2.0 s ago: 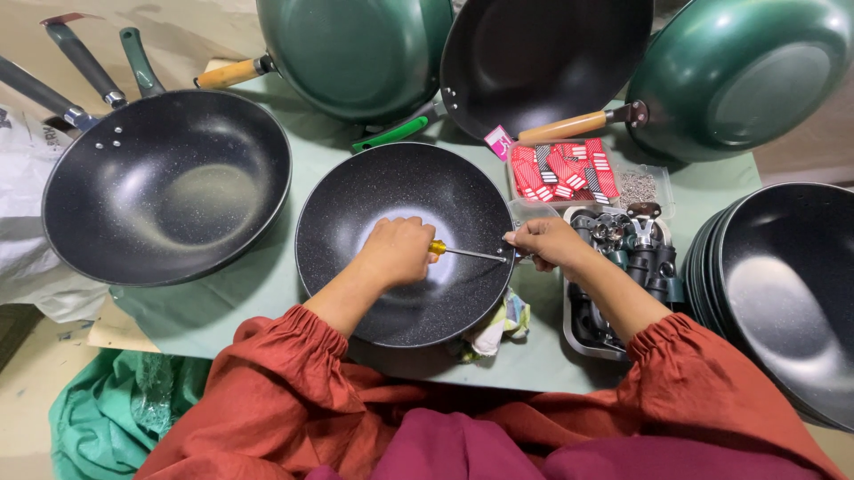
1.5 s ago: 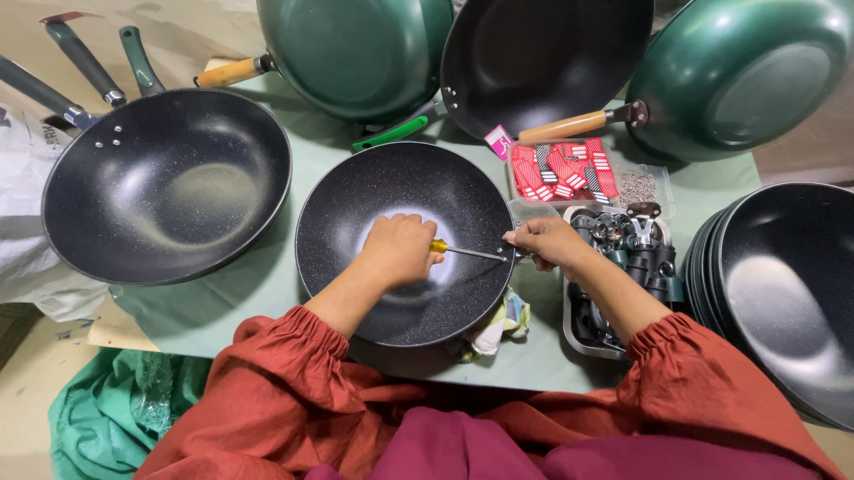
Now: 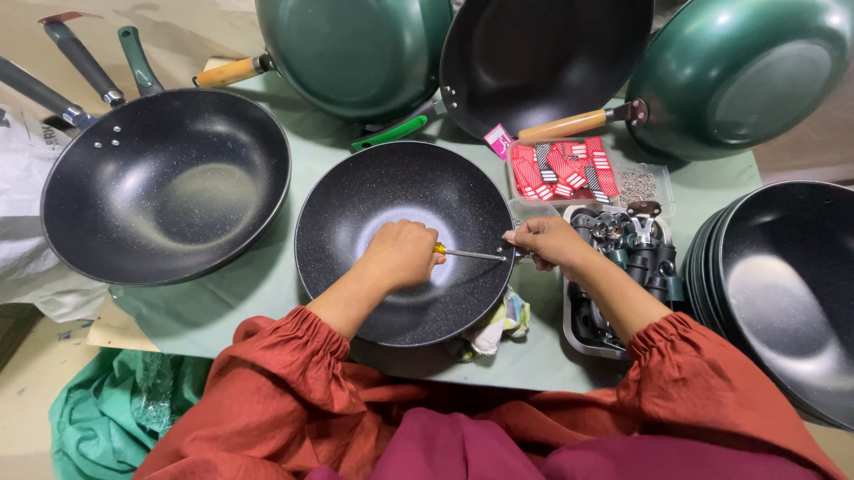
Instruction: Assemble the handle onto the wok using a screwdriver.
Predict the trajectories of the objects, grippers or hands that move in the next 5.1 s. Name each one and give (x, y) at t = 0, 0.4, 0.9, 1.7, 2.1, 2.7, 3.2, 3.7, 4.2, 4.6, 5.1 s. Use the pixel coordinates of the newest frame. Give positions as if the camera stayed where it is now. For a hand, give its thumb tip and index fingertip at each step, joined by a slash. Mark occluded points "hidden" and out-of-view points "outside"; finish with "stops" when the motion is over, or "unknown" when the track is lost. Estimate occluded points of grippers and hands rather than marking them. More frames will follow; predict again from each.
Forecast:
left hand: (441, 260)/(426, 248) (438, 262)/(432, 237) (438, 260)/(432, 240) (438, 257)/(426, 240) (437, 259)/(427, 236) (435, 259)/(426, 241) (438, 255)/(430, 233) (436, 250)/(425, 234) (435, 251)/(427, 234) (430, 254)/(430, 231) (426, 250)/(424, 229)

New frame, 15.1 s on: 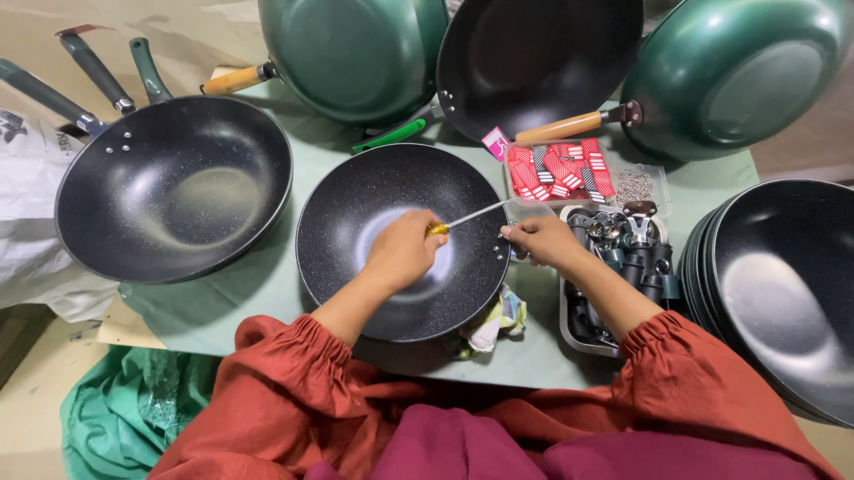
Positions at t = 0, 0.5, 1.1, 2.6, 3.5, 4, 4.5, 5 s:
yellow-handled screwdriver: (448, 227) (504, 278) (501, 296) (535, 326) stops
black cylindrical wok handle: (575, 236) (575, 236) (575, 236) hidden (572, 266) (579, 247) (538, 292) (535, 266)
left hand: (444, 241)/(436, 232) (490, 296)/(491, 290) (503, 328)/(492, 308) (483, 294)/(492, 258) (493, 287)/(506, 256) (508, 277)/(510, 244) (527, 278)/(529, 255) (510, 246)/(519, 222)
right hand: (506, 232)/(510, 243) (537, 212)/(536, 211) (500, 309)/(490, 299) (506, 271)/(506, 252) (555, 261)/(577, 242) (552, 237)/(571, 220) (518, 254)/(524, 241) (530, 246)/(577, 204)

